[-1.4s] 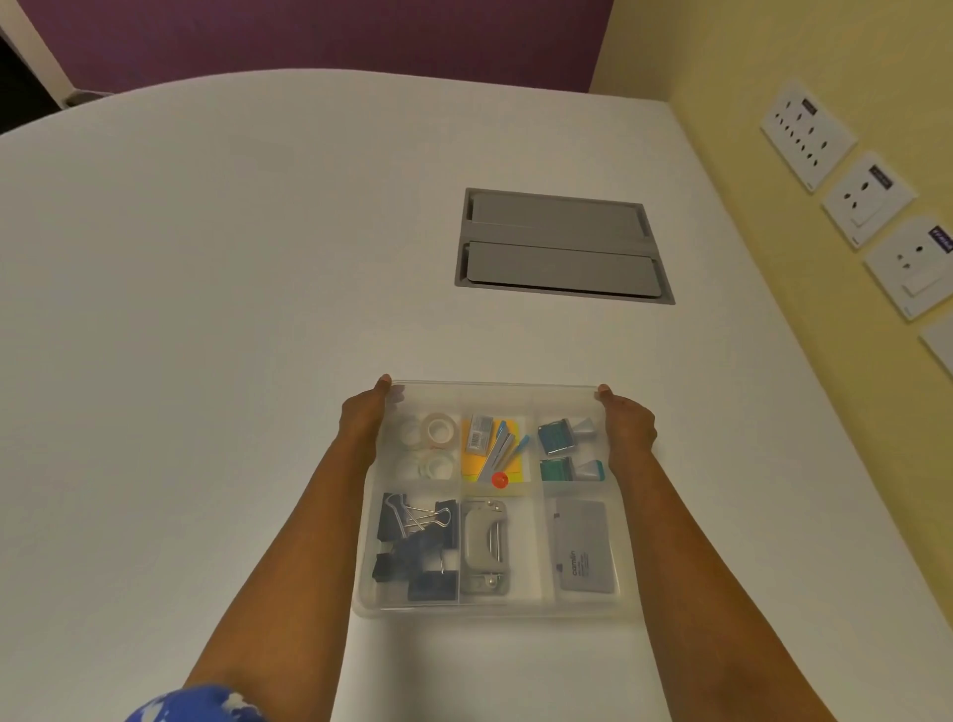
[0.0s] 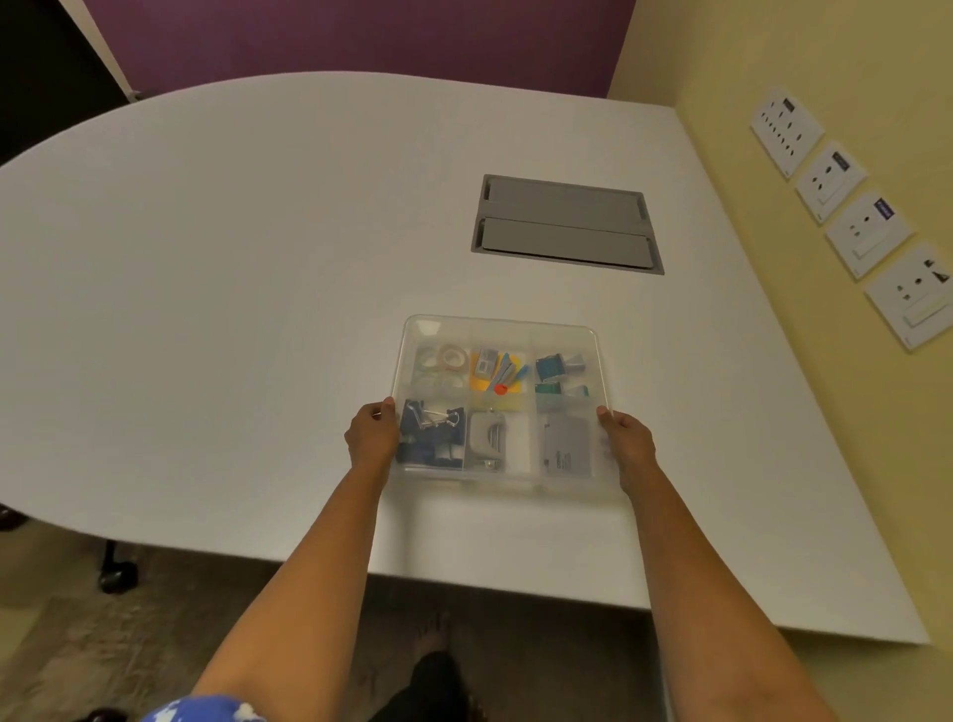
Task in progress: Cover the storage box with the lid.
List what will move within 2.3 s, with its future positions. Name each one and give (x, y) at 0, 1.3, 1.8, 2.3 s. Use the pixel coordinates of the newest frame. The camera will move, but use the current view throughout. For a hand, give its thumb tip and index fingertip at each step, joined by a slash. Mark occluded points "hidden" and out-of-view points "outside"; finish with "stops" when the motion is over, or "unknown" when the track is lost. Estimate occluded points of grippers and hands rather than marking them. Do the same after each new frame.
left hand: (384, 400)/(384, 409) (424, 418)/(402, 393) (448, 362)/(429, 334) (463, 345)/(451, 314)
right hand: (603, 407)/(596, 420) (583, 430)/(609, 405) (550, 366)/(570, 338) (538, 349)/(549, 320)

